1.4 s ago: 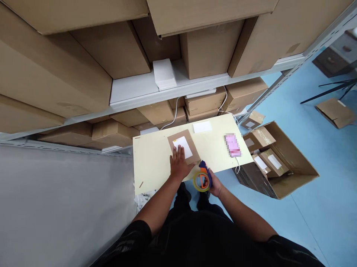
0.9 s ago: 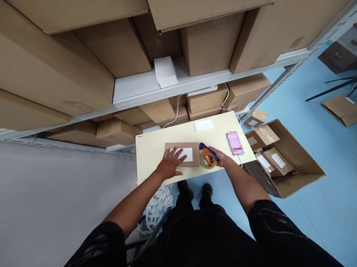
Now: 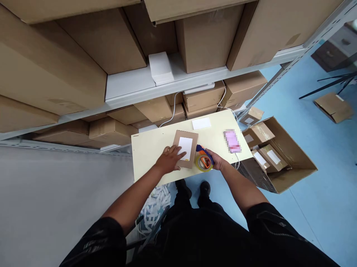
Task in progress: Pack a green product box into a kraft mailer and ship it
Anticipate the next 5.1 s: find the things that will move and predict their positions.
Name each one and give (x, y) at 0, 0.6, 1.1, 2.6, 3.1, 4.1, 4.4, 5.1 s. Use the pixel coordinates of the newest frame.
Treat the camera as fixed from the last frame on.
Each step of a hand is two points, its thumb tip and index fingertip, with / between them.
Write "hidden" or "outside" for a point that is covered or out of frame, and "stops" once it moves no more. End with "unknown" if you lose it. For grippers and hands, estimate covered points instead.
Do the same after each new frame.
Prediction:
kraft mailer box: (185, 149) (185, 146) (186, 145) (184, 157) stops
orange and blue tape dispenser: (204, 159) (200, 182) (194, 176) (210, 141) stops
left hand: (180, 169)/(186, 154) (188, 164)/(186, 146) (188, 165)/(186, 146) (165, 156)/(164, 157) (156, 164)/(155, 163) (191, 128)/(189, 127) (203, 126)/(202, 122) (199, 126)/(199, 125)
right hand: (205, 149)/(201, 155) (204, 170)/(199, 179) (193, 171)/(197, 176) unknown

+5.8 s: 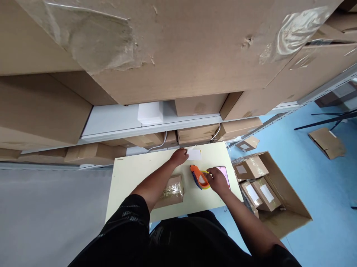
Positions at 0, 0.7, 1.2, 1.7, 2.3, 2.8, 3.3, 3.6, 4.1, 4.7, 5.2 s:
white shipping label: (194, 154) (177, 153) (175, 159) (159, 162) (148, 200) (149, 210) (156, 206) (149, 207) (144, 217) (138, 211) (144, 196)
white label backing strip: hidden hidden hidden hidden hidden hidden hidden hidden hidden (87, 248) outside
left hand: (187, 155)/(187, 156) (176, 149)/(175, 154) (168, 158)/(167, 162) (145, 173)/(148, 177) (81, 249)/(93, 242) (80, 264)/(91, 258) (97, 257)/(109, 249) (112, 245)/(114, 244) (117, 238)/(121, 238) (84, 250)/(87, 251) (51, 264)/outside
right hand: (208, 173)/(206, 172) (185, 160)/(183, 152) (186, 160)/(183, 151) (167, 166)/(164, 171) (105, 241)/(119, 222) (104, 257)/(121, 234) (121, 246)/(132, 227) (133, 228)/(148, 212) (118, 238)/(118, 243) (124, 222)/(128, 223) (119, 220)/(126, 219)

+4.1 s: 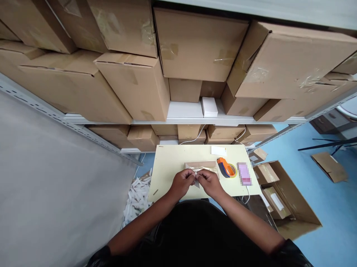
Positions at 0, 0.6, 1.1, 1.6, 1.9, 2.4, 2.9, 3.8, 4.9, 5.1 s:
kraft mailer box: (201, 169) (201, 169) (201, 169) (201, 169) (201, 169) (201, 169) (199, 172) (195, 170) (263, 169) (281, 179)
white shipping label: (196, 179) (192, 176) (199, 164) (206, 163) (201, 168) (201, 174) (196, 173) (194, 171) (257, 167) (276, 177)
white label backing strip: hidden (164, 188) (120, 209) (105, 205) hidden hidden hidden hidden hidden hidden
left hand: (195, 176)/(195, 178) (164, 188)/(164, 190) (122, 206)/(121, 211) (131, 188)/(133, 189) (172, 168)/(173, 174) (195, 173)/(193, 178) (191, 171)/(191, 167) (189, 176)/(185, 169) (295, 173)/(286, 162) (324, 178)/(315, 173)
right hand: (197, 175)/(195, 179) (196, 169)/(196, 173) (194, 167)/(194, 170) (205, 170)/(204, 172) (211, 175)/(209, 175) (216, 175)/(216, 177) (210, 172)/(207, 169) (213, 174)/(214, 168) (334, 199)/(322, 192) outside/(346, 207)

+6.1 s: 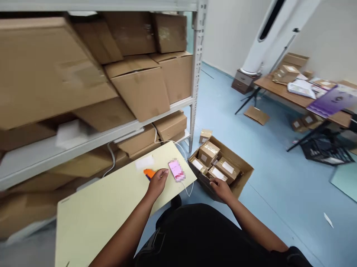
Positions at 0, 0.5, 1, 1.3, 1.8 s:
left hand: (168, 171)/(169, 172) (139, 251)/(144, 244) outside unknown
right hand: (211, 182)/(210, 184) (198, 201)/(199, 204) outside outside outside

